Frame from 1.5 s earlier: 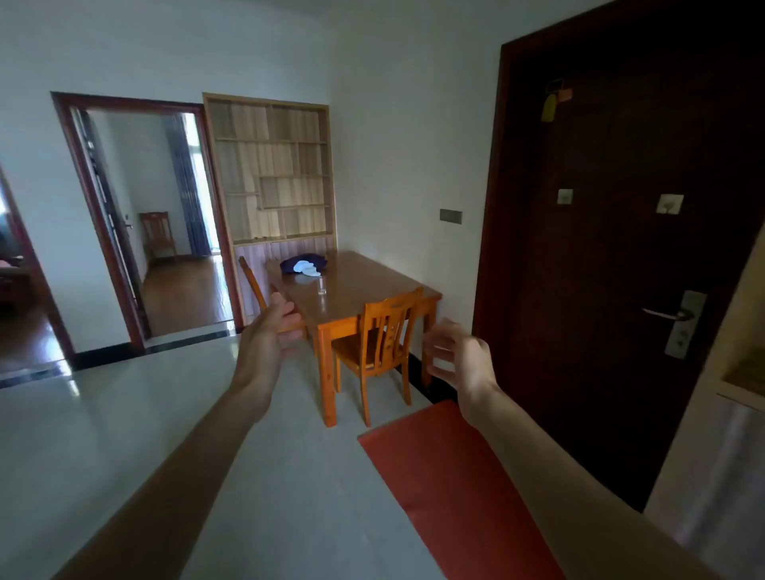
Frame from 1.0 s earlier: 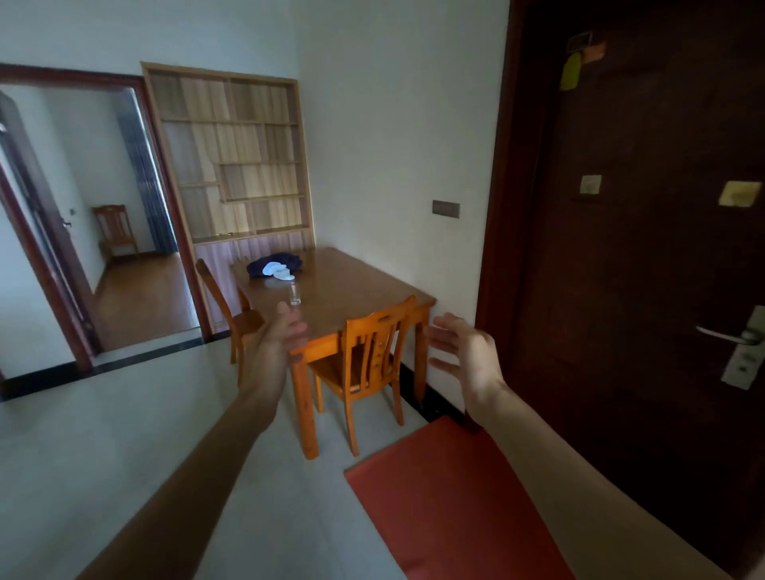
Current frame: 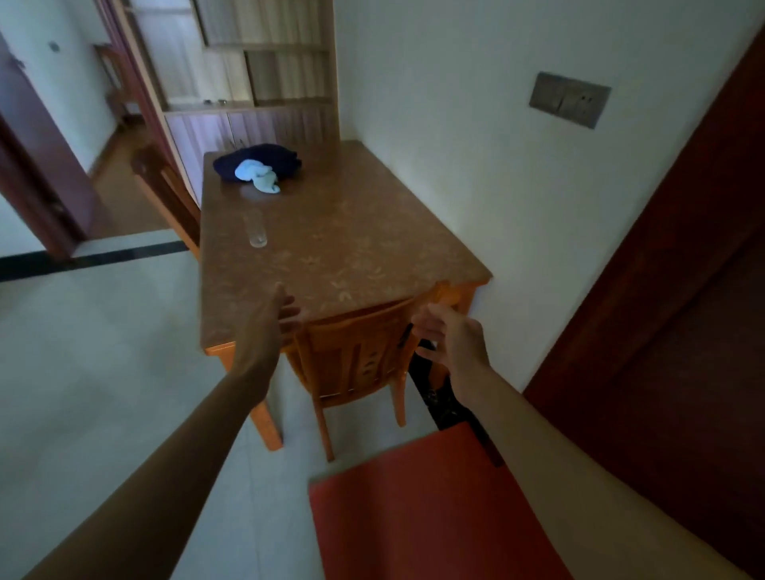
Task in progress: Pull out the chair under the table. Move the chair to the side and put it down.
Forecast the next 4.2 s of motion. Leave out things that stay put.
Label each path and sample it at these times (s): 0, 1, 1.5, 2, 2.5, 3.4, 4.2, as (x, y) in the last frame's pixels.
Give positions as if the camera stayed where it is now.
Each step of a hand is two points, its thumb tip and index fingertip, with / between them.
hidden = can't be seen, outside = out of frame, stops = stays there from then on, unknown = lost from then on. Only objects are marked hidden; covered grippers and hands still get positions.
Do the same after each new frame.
wooden dining chair: (359, 361) (361, 360) (363, 350) (375, 371) (410, 434) (434, 471) (425, 474)
left hand: (278, 280)/(297, 295) (354, 318)/(346, 326) (351, 320)/(340, 324) (361, 351)/(347, 356) (396, 446)/(381, 452) (403, 501)/(394, 530) (397, 489)/(385, 512)
right hand: (430, 306)/(419, 311) (395, 306)/(396, 306) (395, 306)/(398, 303) (418, 341)/(425, 339) (463, 419)/(463, 409) (523, 461)/(511, 472) (478, 449)/(468, 464)

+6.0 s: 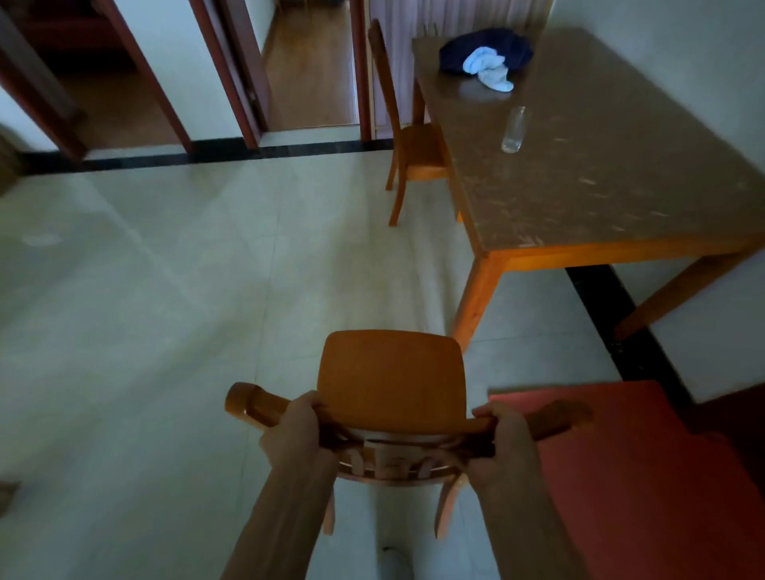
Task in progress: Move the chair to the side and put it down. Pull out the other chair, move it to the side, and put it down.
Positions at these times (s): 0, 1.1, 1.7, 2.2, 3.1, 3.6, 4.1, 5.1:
wooden dining chair: (392, 419) (238, 149) (208, 130) (198, 132) (194, 138) (189, 127) (294, 295) (294, 295)
wooden dining chair: (406, 141) (406, 141) (406, 141) (406, 141) (406, 141) (406, 141) (406, 141) (402, 124)
left hand: (327, 406)/(310, 411) (227, 133)/(223, 130) (204, 113)/(208, 110) (187, 121)/(196, 120) (184, 124)/(200, 132) (186, 119)/(195, 126) (196, 35)/(204, 40) (359, 10)/(354, 17)
right hand: (460, 414)/(470, 408) (255, 164)/(267, 174) (200, 152)/(209, 162) (176, 153)/(185, 162) (170, 154)/(182, 169) (166, 140)/(172, 154) (182, 32)/(194, 38) (367, 25)/(366, 35)

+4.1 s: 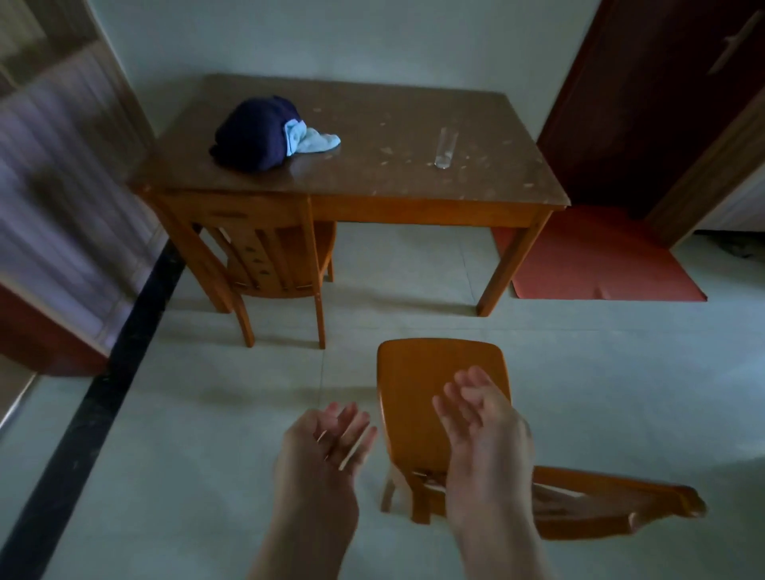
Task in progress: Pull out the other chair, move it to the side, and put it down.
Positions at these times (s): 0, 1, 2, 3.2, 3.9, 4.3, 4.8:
wooden dining chair: (273, 261) (270, 265) (278, 283) (283, 334) (277, 400) (272, 427) (274, 441)
left hand: (333, 423)/(345, 407) (174, 175)/(177, 189) (191, 194)/(183, 196) (163, 274)/(161, 271) (119, 386)/(113, 380) (103, 442)/(89, 436) (106, 485)/(91, 478)
right hand: (466, 390)/(467, 367) (245, 175)/(248, 189) (263, 206)/(266, 203) (261, 282)/(276, 281) (247, 391)/(265, 384) (243, 442)/(265, 434) (246, 486)/(273, 474)

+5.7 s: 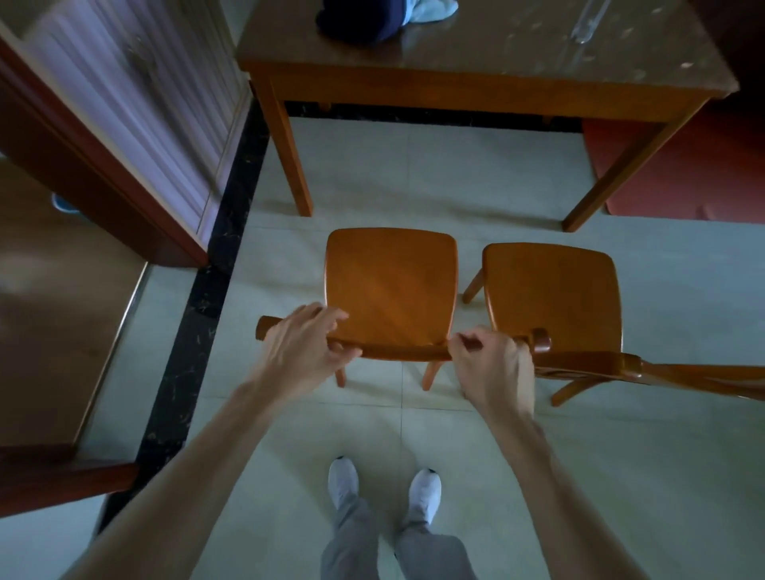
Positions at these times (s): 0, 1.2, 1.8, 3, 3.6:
wooden dining chair: (390, 329) (414, 329) (442, 334) (440, 341) (451, 360)
left hand: (362, 347)/(346, 314) (379, 358)/(379, 351) (416, 370)/(421, 355) (412, 373)/(412, 355) (407, 387)/(413, 357)
right hand: (446, 333)/(453, 350) (481, 360)/(452, 337) (510, 374)/(484, 359) (499, 377)/(480, 358) (503, 387)/(493, 363)

